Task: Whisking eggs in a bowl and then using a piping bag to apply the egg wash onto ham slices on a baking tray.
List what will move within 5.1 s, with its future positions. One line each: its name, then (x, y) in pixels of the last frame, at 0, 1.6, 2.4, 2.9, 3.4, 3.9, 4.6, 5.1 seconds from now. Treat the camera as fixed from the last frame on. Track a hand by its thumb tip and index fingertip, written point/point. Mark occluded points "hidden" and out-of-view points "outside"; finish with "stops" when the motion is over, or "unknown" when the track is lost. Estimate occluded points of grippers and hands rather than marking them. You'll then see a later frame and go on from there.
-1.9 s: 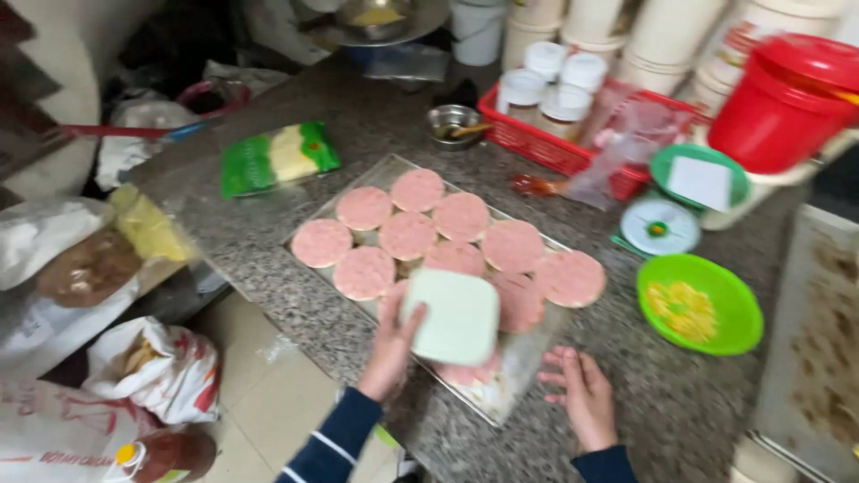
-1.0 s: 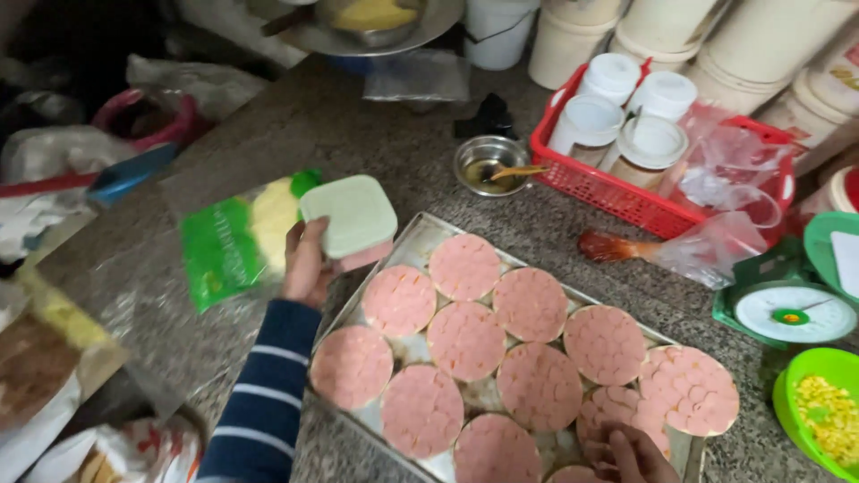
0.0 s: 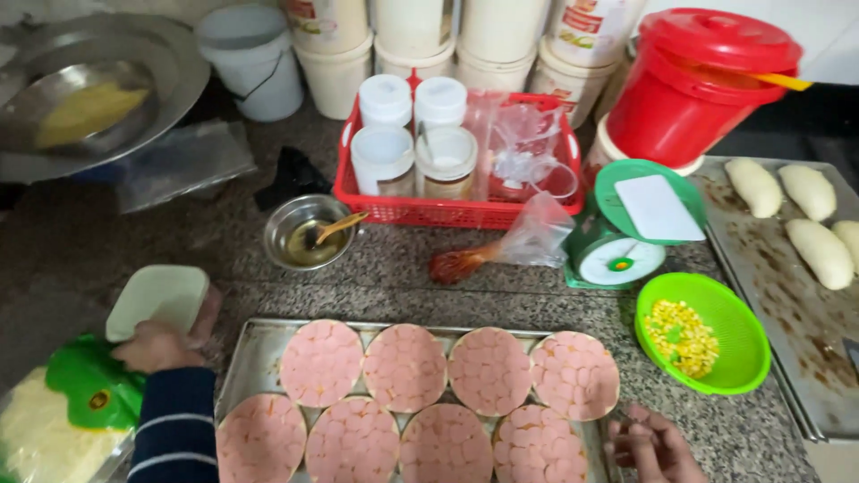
clear plastic piping bag: (483, 134) (519, 43) outside outside outside outside (814, 348) (819, 356)
round red bucket lid: (718, 40) (718, 40) (718, 40) (718, 40) (686, 53) (665, 4) (438, 171) (431, 172)
left hand: (193, 297)/(137, 345) (503, 75)/(521, 67) outside (745, 240)/(752, 223) (696, 24)/(678, 10) outside (443, 169)/(438, 154) (441, 165)/(429, 150)
right hand: (639, 426)/(633, 410) (619, 436)/(633, 424) outside/(852, 384) outside outside/(824, 386) (807, 381)/(757, 362) (763, 385)/(729, 383) (759, 388)/(744, 376)

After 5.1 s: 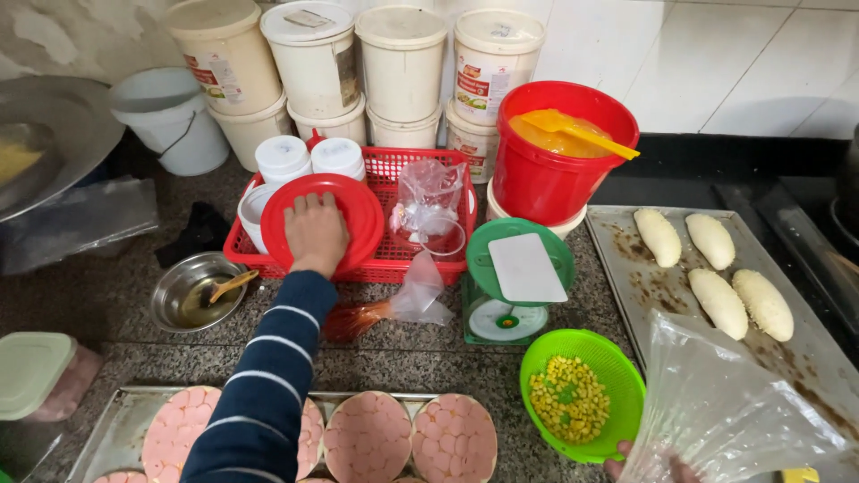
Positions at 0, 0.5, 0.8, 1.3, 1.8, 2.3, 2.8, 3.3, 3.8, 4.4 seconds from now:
clear plastic piping bag: (718, 409) (718, 402) (785, 416) outside outside outside outside outside outside outside
red bucket of egg mixture: (560, 154) (560, 154) (555, 151) (547, 144) (637, 167) outside outside outside stops
left hand: (337, 218)/(325, 203) (432, 158)/(428, 154) (518, 120)/(506, 138) (529, 136)/(503, 140) (550, 206)/(535, 189) outside outside outside outside outside
right hand: (667, 443)/(656, 429) (706, 436)/(646, 420) (766, 461)/(697, 432) outside outside outside outside outside outside outside

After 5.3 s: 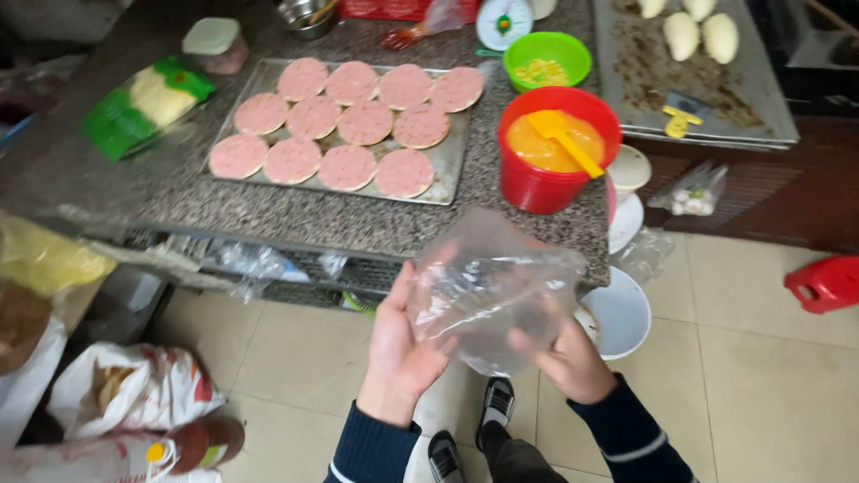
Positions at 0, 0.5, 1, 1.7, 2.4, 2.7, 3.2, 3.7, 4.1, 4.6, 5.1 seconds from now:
clear plastic piping bag: (494, 291) (615, 304) (647, 294) (695, 290) (654, 241) (669, 231) (676, 209) (674, 216) (674, 213) (675, 219) (672, 223)
yellow plastic spatula: (564, 140) (564, 140) (564, 140) (564, 140) (535, 120) (535, 136) (525, 137) (542, 156) (538, 147) (546, 159) (538, 151)
left hand: (414, 263)/(460, 253) (549, 289)/(559, 297) (561, 281)/(581, 287) (602, 205)/(592, 194) (545, 109)/(544, 110) (528, 133)/(536, 134) (500, 133)/(497, 143) (531, 140)/(539, 137) (521, 139)/(524, 142) (537, 144)/(540, 151) (521, 134)/(529, 138)
right hand: (513, 336)/(515, 278) (572, 282)/(556, 281) (684, 247)/(642, 208) (658, 233)/(662, 234) (614, 185)/(640, 188) (621, 181)/(636, 181) (625, 170)/(628, 169) (617, 180)/(623, 177) (613, 175)/(620, 173) (610, 175)/(621, 175) (605, 181)/(618, 178)

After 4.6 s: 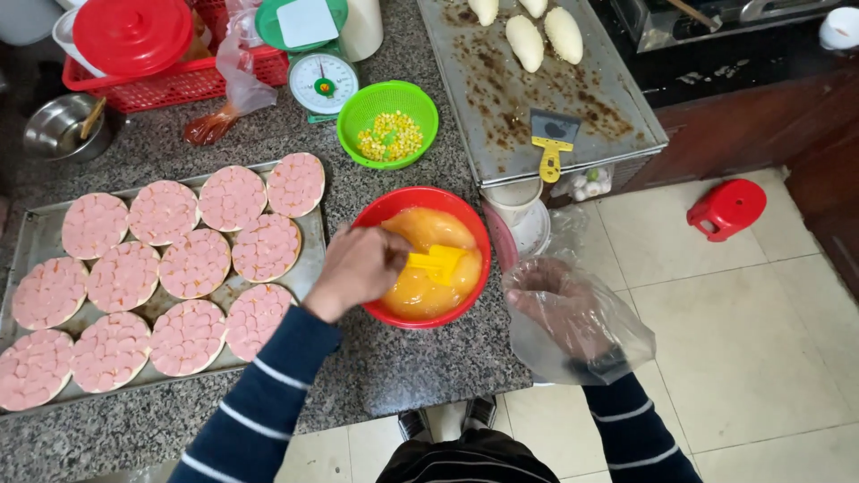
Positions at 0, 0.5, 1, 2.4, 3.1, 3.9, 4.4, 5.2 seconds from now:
clear plastic piping bag: (577, 325) (575, 323) (554, 314) (552, 333) (554, 328) (551, 311) (559, 316) (561, 324)
yellow plastic spatula: (423, 262) (411, 252) (463, 239) (412, 259) (408, 267) (484, 295) (374, 232) (419, 286)
left hand: (404, 258)/(412, 259) (383, 246)/(395, 242) (412, 254)/(429, 243) (387, 267)/(398, 261) (379, 269)/(390, 261) (437, 325)/(454, 297) (339, 240)/(349, 231) (392, 302)/(400, 288)
right hand: (494, 288)/(508, 271) (491, 289)/(506, 269) (478, 271)/(513, 237) (490, 330)/(519, 271) (484, 318)/(515, 267) (519, 306)/(541, 262) (501, 311)/(544, 265) (502, 308)/(544, 262)

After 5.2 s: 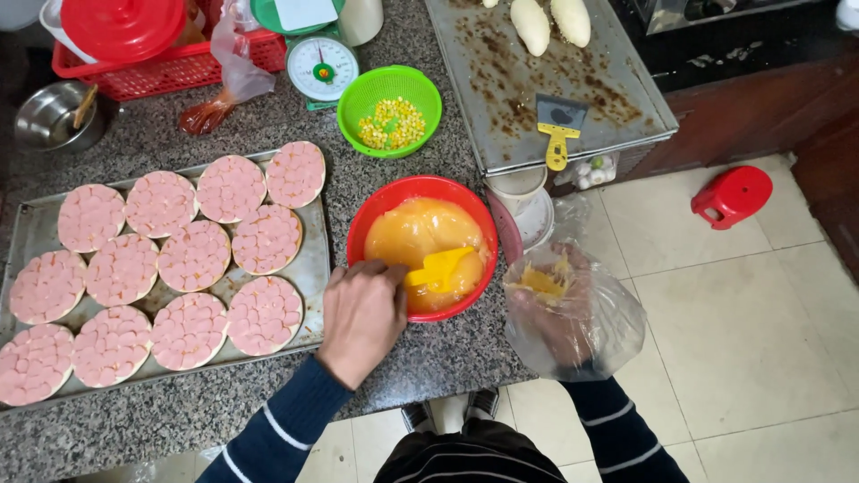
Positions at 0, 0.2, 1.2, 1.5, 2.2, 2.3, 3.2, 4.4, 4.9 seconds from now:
clear plastic piping bag: (570, 311) (574, 312) (565, 309) (568, 299) (592, 298) (597, 299) (599, 307) (593, 307) (590, 313)
yellow plastic spatula: (427, 274) (430, 276) (439, 228) (516, 264) (391, 227) (414, 234) (400, 180) (387, 251) (424, 268)
left hand: (399, 290)/(407, 276) (405, 294)/(414, 282) (392, 233)/(411, 218) (449, 290)/(469, 260) (349, 236)/(364, 222) (381, 240)/(389, 230) (454, 199)/(461, 203) (361, 243)/(367, 245) (403, 266)/(403, 272)
right hand: (511, 296)/(553, 249) (511, 299)/(536, 261) (490, 289)/(509, 250) (507, 277)/(528, 240) (529, 270)/(551, 237) (541, 271)/(564, 230) (540, 274)/(595, 233) (541, 274)/(595, 233) (529, 274)/(576, 238)

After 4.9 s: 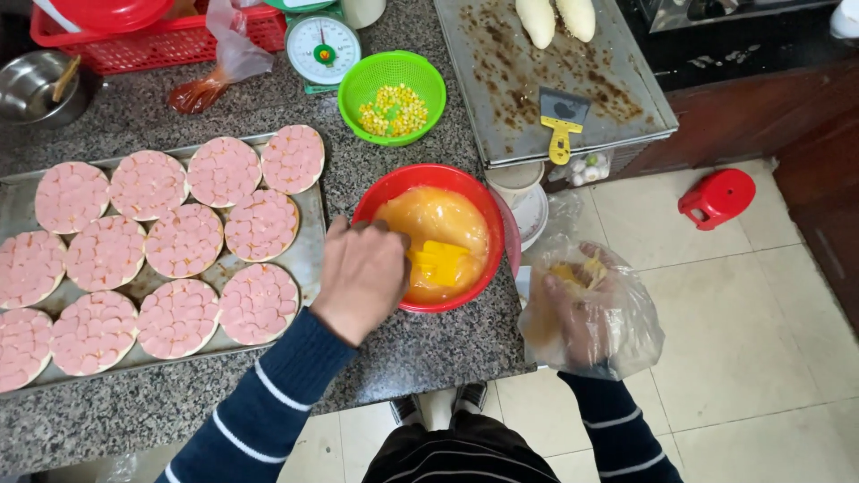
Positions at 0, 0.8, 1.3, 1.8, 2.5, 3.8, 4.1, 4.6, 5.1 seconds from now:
clear plastic piping bag: (589, 310) (570, 315) (564, 301) (591, 292) (616, 283) (408, 302) (307, 295) (160, 266) (97, 124)
yellow plastic spatula: (427, 260) (426, 218) (502, 270) (413, 222) stops
left hand: (402, 258)/(402, 264) (389, 213)/(402, 207) (468, 286)/(474, 268) (372, 223)/(371, 224) (354, 277)/(349, 257) (334, 289)/(381, 316) (258, 291)/(277, 302) (56, 234)/(57, 255) outside
right hand: (531, 269)/(577, 234) (503, 298)/(533, 251) (518, 294)/(523, 255) (555, 273)/(579, 230) (637, 231)/(594, 237) (391, 259)/(355, 253) (275, 235)/(242, 250) (134, 301)/(135, 248) (181, 132)/(182, 91)

